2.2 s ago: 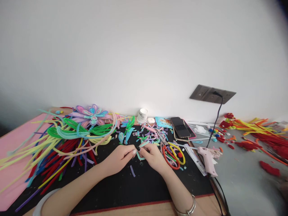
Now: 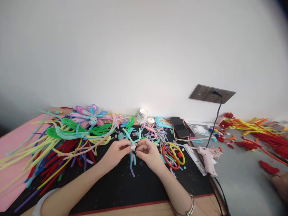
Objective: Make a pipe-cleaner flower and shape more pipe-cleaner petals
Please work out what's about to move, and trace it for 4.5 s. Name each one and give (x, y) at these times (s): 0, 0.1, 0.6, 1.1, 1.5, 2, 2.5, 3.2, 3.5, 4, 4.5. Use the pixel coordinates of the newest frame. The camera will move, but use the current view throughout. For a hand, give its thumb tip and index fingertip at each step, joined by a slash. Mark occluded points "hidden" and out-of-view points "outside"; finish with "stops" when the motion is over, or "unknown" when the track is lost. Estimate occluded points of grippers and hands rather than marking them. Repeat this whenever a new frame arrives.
light blue and mint pipe-cleaner petal: (133, 146) (133, 146) (133, 146) (135, 152) (134, 149) (133, 148) stops
left hand: (134, 146)/(134, 151) (134, 146)/(134, 151) (134, 145)/(131, 153) (136, 150)/(131, 158) (135, 148)/(133, 154) (134, 146)/(134, 153) (135, 148)/(135, 154) (134, 147)/(134, 153) (135, 146)/(135, 152) (135, 144)/(139, 148) (134, 146)/(136, 149)
right hand: (135, 152)/(138, 146) (135, 153)/(138, 147) (136, 152)/(136, 147) (138, 148)/(139, 149) (135, 152)/(139, 147) (134, 155)/(137, 152) (135, 157)/(137, 155) (134, 154)/(138, 152) stops

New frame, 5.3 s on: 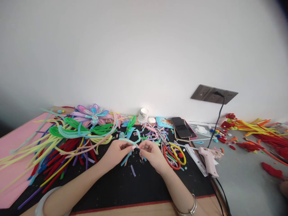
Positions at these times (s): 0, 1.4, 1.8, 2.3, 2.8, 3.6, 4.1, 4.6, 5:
light blue and mint pipe-cleaner petal: (134, 146) (135, 151) (135, 156) (136, 156) (138, 147) (138, 155) (138, 150) (137, 145) (138, 147)
left hand: (135, 146)/(136, 149) (136, 147)/(139, 148) (137, 150)/(135, 150) (137, 150)/(136, 148) (135, 145)/(135, 147) (138, 151)/(133, 155) (136, 145)/(130, 149) (135, 144)/(133, 148) (137, 149)/(134, 154)
right hand: (138, 151)/(140, 150) (140, 151)/(140, 149) (140, 148)/(140, 152) (139, 153)/(142, 148) (142, 148)/(141, 145) (141, 150)/(140, 156) (151, 139)/(153, 146) (139, 152)/(139, 154) (141, 150)/(143, 154)

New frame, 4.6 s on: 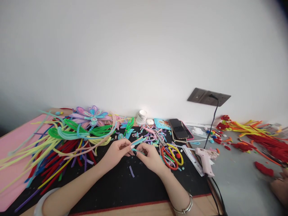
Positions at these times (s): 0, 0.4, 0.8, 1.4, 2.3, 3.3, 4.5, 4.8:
light blue and mint pipe-cleaner petal: (135, 146) (136, 147) (135, 141) (139, 153) (138, 145) (139, 153) (136, 149) (136, 147)
left hand: (133, 145)/(132, 149) (135, 150)/(133, 155) (132, 141)/(128, 147) (138, 155)/(134, 161) (136, 148)/(136, 154) (140, 159)/(133, 166) (134, 147)/(135, 150) (134, 147)/(135, 144)
right hand: (137, 153)/(138, 155) (140, 150)/(141, 155) (149, 140)/(150, 146) (143, 145)/(146, 148) (141, 146)/(142, 147) (139, 149)/(139, 151) (140, 145)/(141, 149) (141, 145)/(143, 148)

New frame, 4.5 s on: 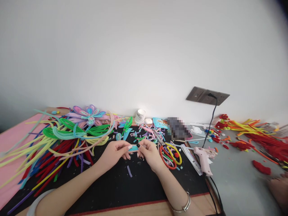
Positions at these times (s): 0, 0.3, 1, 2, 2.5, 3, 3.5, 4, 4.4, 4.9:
light blue and mint pipe-cleaner petal: (134, 148) (134, 147) (130, 159) (132, 156) (134, 153) (132, 157) (133, 155) (128, 162) (125, 165) (133, 157)
left hand: (132, 146)/(133, 150) (132, 147)/(133, 143) (135, 153)/(133, 165) (136, 151)/(132, 162) (135, 152)/(130, 161) (135, 153)/(130, 163) (135, 155)/(130, 165) (133, 160)/(127, 168) (133, 160)/(126, 168) (134, 157)/(127, 168)
right hand: (138, 144)/(139, 148) (139, 144)/(141, 148) (134, 152)/(136, 153) (135, 149)/(136, 153) (134, 158)/(136, 150) (136, 152)/(141, 160) (136, 152)/(140, 159) (131, 160)/(134, 164) (135, 157)/(138, 164) (136, 154)/(142, 161)

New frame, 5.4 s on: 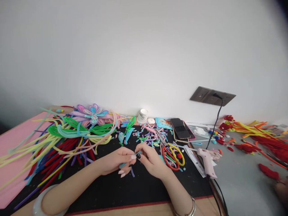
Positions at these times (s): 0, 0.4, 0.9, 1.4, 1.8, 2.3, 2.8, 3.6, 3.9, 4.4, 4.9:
light blue and mint pipe-cleaner petal: (128, 161) (125, 165) (128, 163) (136, 156) (137, 156) (135, 147) (133, 144) (129, 144) (127, 142) (127, 140) (130, 143)
scissors with red and yellow handles: (168, 151) (168, 151) (168, 151) (168, 151) (168, 151) (168, 151) (168, 150) (163, 141) (157, 144) (148, 154) (150, 156)
left hand: (137, 155)/(131, 165) (137, 158)/(131, 168) (135, 158)/(126, 168) (138, 155)/(134, 167) (135, 158)/(130, 165) (135, 148)/(132, 159) (134, 145)/(132, 154) (132, 141)/(132, 149) (130, 139)/(130, 145) (129, 138)/(130, 145) (133, 143)/(131, 152)
right hand: (138, 155)/(137, 155) (138, 156)/(142, 165) (138, 159)/(137, 165) (140, 153)/(144, 162) (139, 156)/(144, 160) (160, 140)/(160, 141) (171, 153)/(172, 148) (161, 140)/(164, 141) (153, 148)/(159, 149) (146, 162)/(152, 157) (146, 160)/(156, 162)

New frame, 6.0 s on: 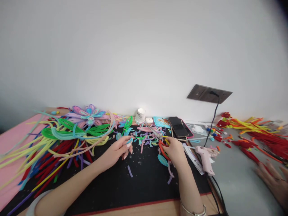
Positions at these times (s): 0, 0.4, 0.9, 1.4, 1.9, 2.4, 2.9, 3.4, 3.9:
light blue and mint pipe-cleaner petal: (129, 142) (134, 153) (132, 157) (135, 156) (135, 157) (136, 156) (125, 166) (133, 162) (134, 162)
left hand: (131, 143)/(132, 143) (136, 153)/(134, 156) (137, 158)/(134, 161) (134, 156)/(133, 161) (136, 157)/(134, 167) (135, 154)/(134, 164) (135, 159)/(132, 164) (137, 160)/(131, 165) (137, 156)/(135, 162)
right hand: (163, 145)/(163, 142) (148, 151)/(146, 149) (140, 155)/(144, 161) (139, 154)/(144, 158) (139, 154)/(142, 161) (138, 152)/(141, 159) (137, 154)/(136, 162) (138, 154)/(143, 160) (141, 147)/(143, 153)

